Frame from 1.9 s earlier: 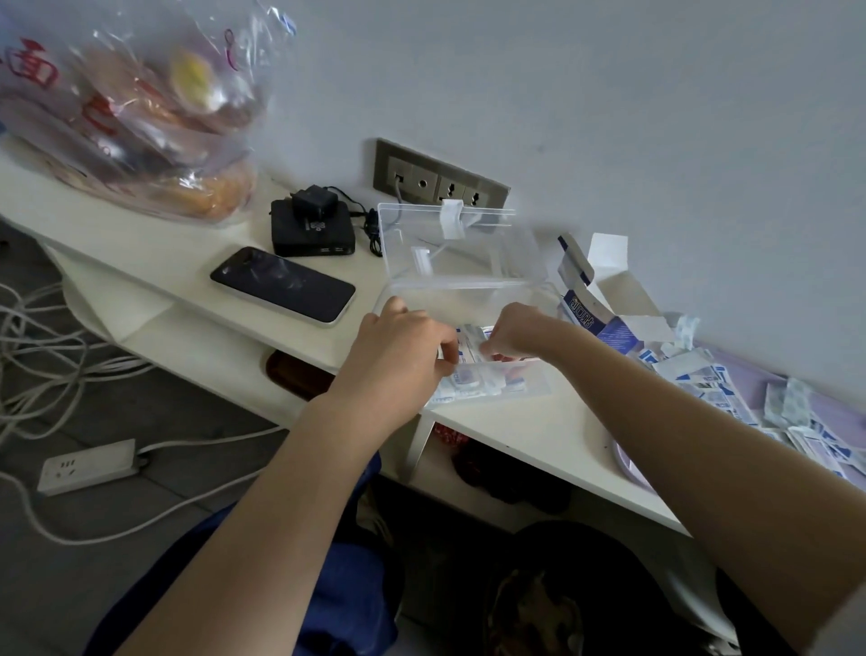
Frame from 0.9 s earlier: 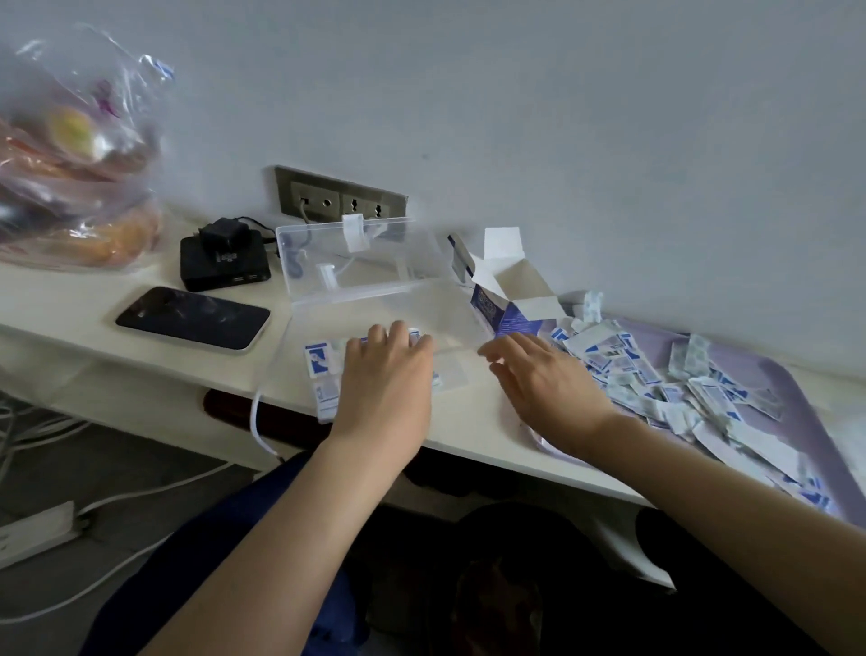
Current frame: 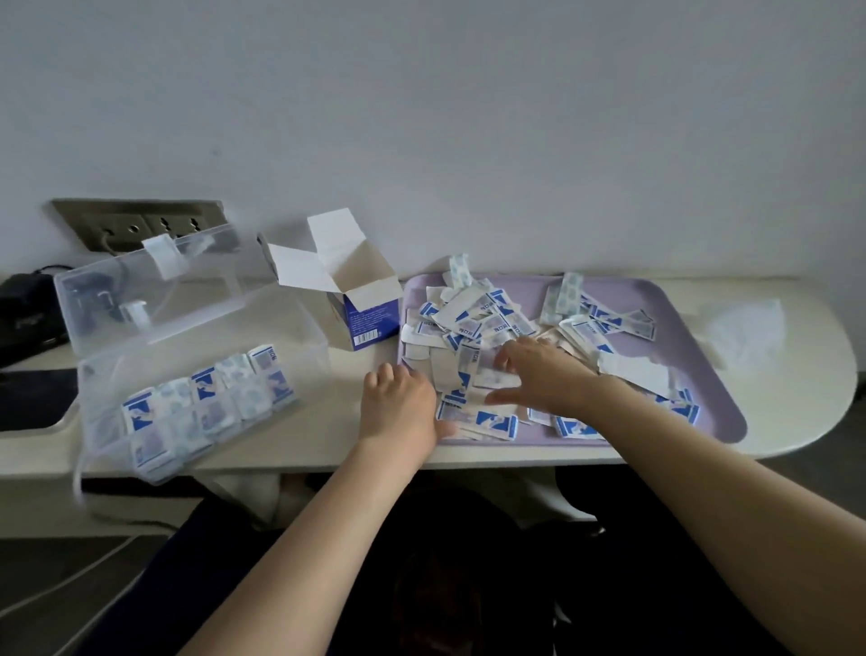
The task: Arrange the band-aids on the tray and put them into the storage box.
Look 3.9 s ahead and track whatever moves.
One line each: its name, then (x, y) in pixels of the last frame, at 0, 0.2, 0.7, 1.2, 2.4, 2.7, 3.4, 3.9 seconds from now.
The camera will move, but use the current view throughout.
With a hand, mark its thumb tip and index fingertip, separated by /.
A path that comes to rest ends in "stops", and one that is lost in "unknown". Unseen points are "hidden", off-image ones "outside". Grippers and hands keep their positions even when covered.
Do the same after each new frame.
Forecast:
small stack of wrapped band-aids: (478, 421) (478, 421) (480, 419) (463, 417) (472, 400) (477, 399) (466, 398) (458, 397)
left hand: (454, 415)/(412, 375) (456, 415)/(417, 384) (461, 419)/(426, 386) (443, 415)/(424, 393) (447, 409)/(444, 393) (451, 401)/(449, 384) (453, 403)/(449, 392) (437, 392)/(443, 378)
right hand: (482, 397)/(496, 362) (490, 402)/(493, 376) (524, 355)/(515, 346) (468, 423)/(465, 394) (513, 388)/(471, 373) (496, 358)/(475, 332) (479, 382)/(457, 367) (471, 384)/(472, 350)

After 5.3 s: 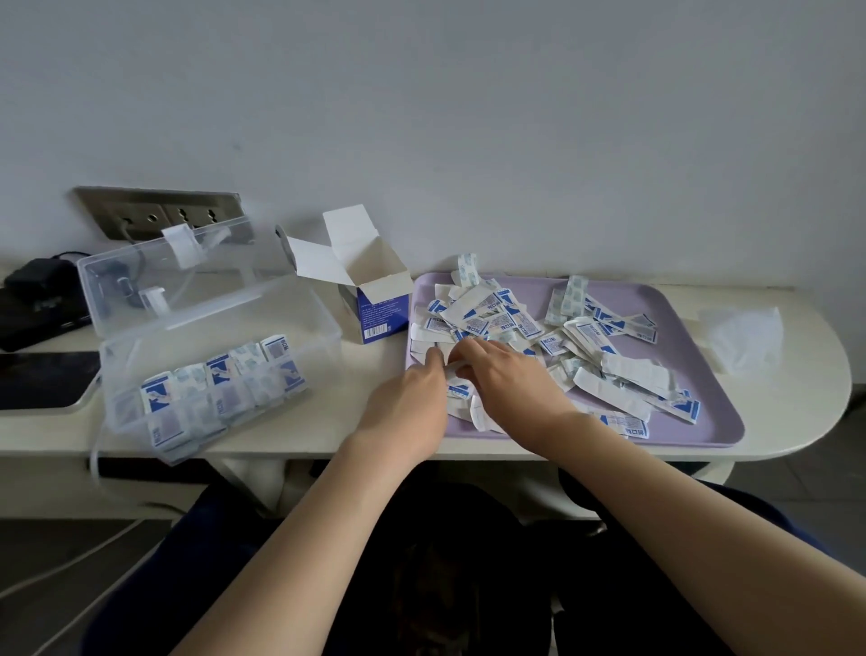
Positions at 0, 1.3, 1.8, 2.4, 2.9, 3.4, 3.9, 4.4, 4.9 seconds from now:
small stack of wrapped band-aids: (453, 368) (286, 344) (251, 283) (291, 340) (297, 331) (302, 352) (310, 356) hidden hidden
left hand: (426, 383)/(435, 360) (230, 334)/(237, 329) (172, 381)/(210, 368) (189, 386)/(196, 380) (191, 389)/(201, 379) (190, 386)/(203, 373) (172, 376)/(177, 361) (162, 388)/(158, 380) (150, 390)/(151, 363)
right hand: (471, 365)/(453, 357) (281, 322)/(292, 329) (256, 270)/(262, 272) (270, 327)/(278, 327) (284, 312)/(287, 315) (293, 350)/(286, 356) (251, 336)/(271, 345) (249, 354)/(272, 353) (222, 370)/(237, 367)

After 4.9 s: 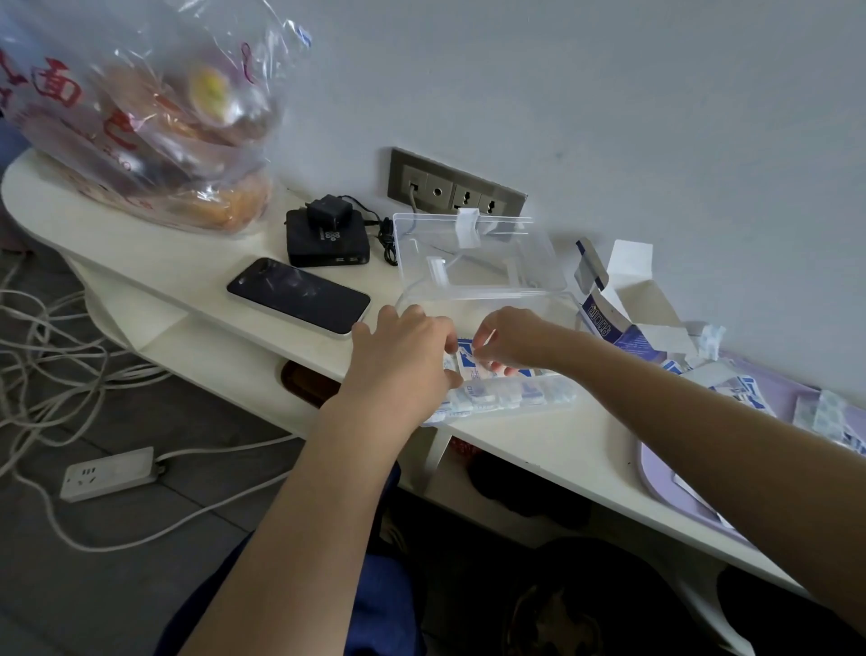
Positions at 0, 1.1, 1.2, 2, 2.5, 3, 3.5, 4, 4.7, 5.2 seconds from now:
small stack of wrapped band-aids: hidden hidden hidden hidden (786, 452) (783, 453) (782, 437) (734, 468) (713, 457) (722, 451)
left hand: (463, 359)/(459, 332) (459, 358)/(459, 336) (450, 358)/(461, 337) (706, 454)/(695, 427) (728, 497)/(711, 454) (739, 497)/(720, 456) (773, 458)/(754, 405) (707, 450)/(708, 445) (684, 463)/(688, 441) (696, 454)/(695, 433)
right hand: (478, 354)/(480, 354) (478, 330)/(465, 340) (496, 347)/(484, 353) (749, 454)/(775, 412) (791, 471)/(814, 436) (825, 461)/(819, 466) (804, 432)/(786, 415) (744, 477)/(737, 461) (727, 468)/(709, 444) (763, 470)/(729, 447)

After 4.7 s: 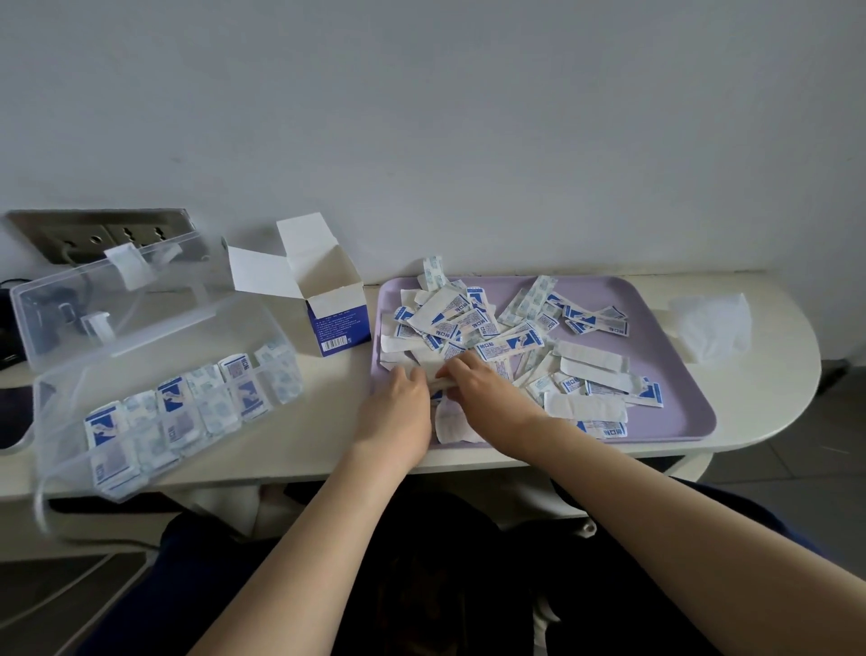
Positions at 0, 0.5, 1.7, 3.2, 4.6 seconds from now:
small stack of wrapped band-aids: (438, 383) (429, 377) (263, 417) (135, 405) (149, 424)
left hand: (410, 402)/(416, 378) (404, 392)/(405, 372) (255, 400)/(260, 395) (70, 433)/(51, 407) (83, 434)/(82, 431)
right hand: (451, 387)/(439, 370) (463, 378)/(435, 371) (263, 406)/(273, 403) (140, 416)/(170, 401) (208, 361)/(219, 385)

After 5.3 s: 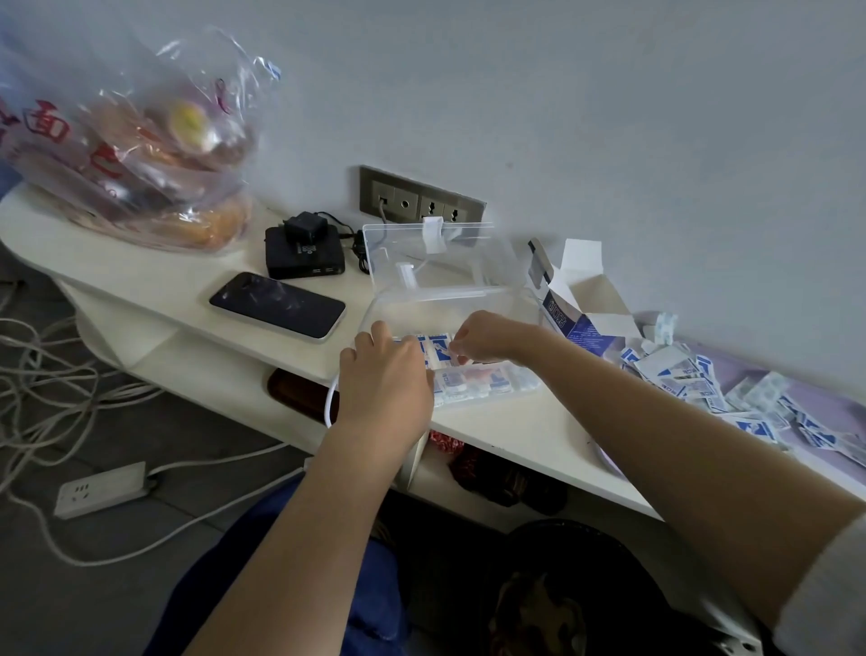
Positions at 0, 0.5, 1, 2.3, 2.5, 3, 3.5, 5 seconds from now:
small stack of wrapped band-aids: hidden hidden hidden (709, 434) (709, 434) (737, 385) (676, 426) (662, 426)
left hand: (427, 356)/(413, 347) (455, 361)/(441, 335) (587, 413)/(579, 385) (700, 483)/(670, 453) (697, 485)/(667, 454) (643, 399)/(647, 415) (674, 422)/(667, 422) (635, 435)/(639, 413)
right hand: (451, 348)/(458, 352) (494, 332)/(488, 332) (641, 411)/(628, 381) (710, 438)/(724, 418) (713, 438)/(720, 427) (759, 390)/(751, 389) (692, 419)/(676, 410) (685, 443)/(662, 421)

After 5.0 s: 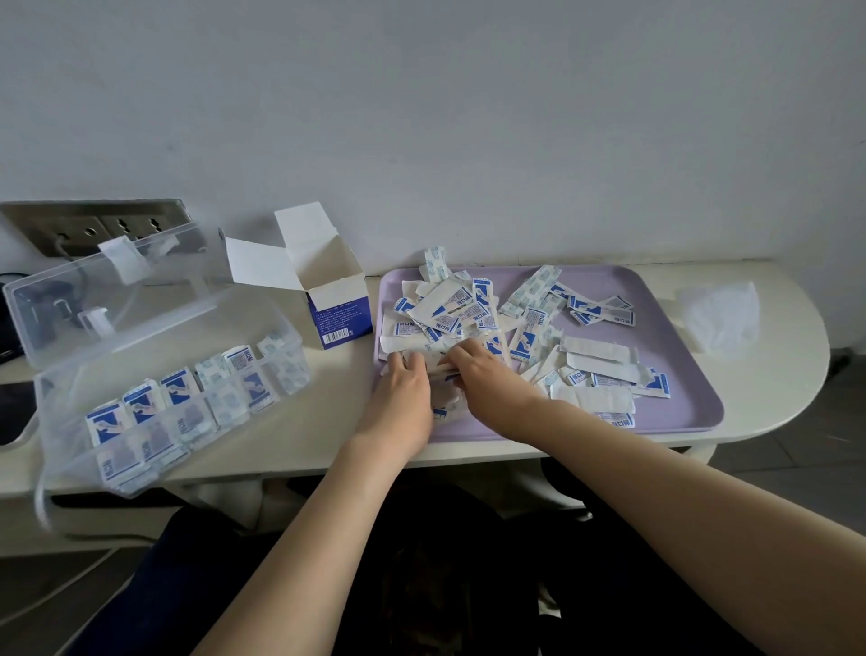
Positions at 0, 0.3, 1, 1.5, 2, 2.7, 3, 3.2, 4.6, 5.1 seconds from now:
small stack of wrapped band-aids: (441, 368) (443, 364) (471, 401) (466, 393) (429, 371) (306, 405) (267, 423) (258, 443) (180, 323) (236, 352)
left hand: (414, 390)/(417, 365) (418, 381)/(423, 357) (456, 411)/(450, 383) (439, 396)/(447, 376) (380, 403)/(402, 379) (251, 411)/(275, 411) (231, 422)/(235, 429) (227, 446)/(232, 450) (111, 421)/(107, 384) (91, 427)/(121, 402)
right hand: (466, 375)/(446, 361) (460, 363)/(444, 354) (480, 410)/(468, 375) (489, 386)/(467, 379) (446, 371)/(420, 360) (343, 403)/(330, 393) (300, 416)/(298, 420) (280, 439)/(273, 436) (181, 324)/(216, 332) (255, 354)/(253, 348)

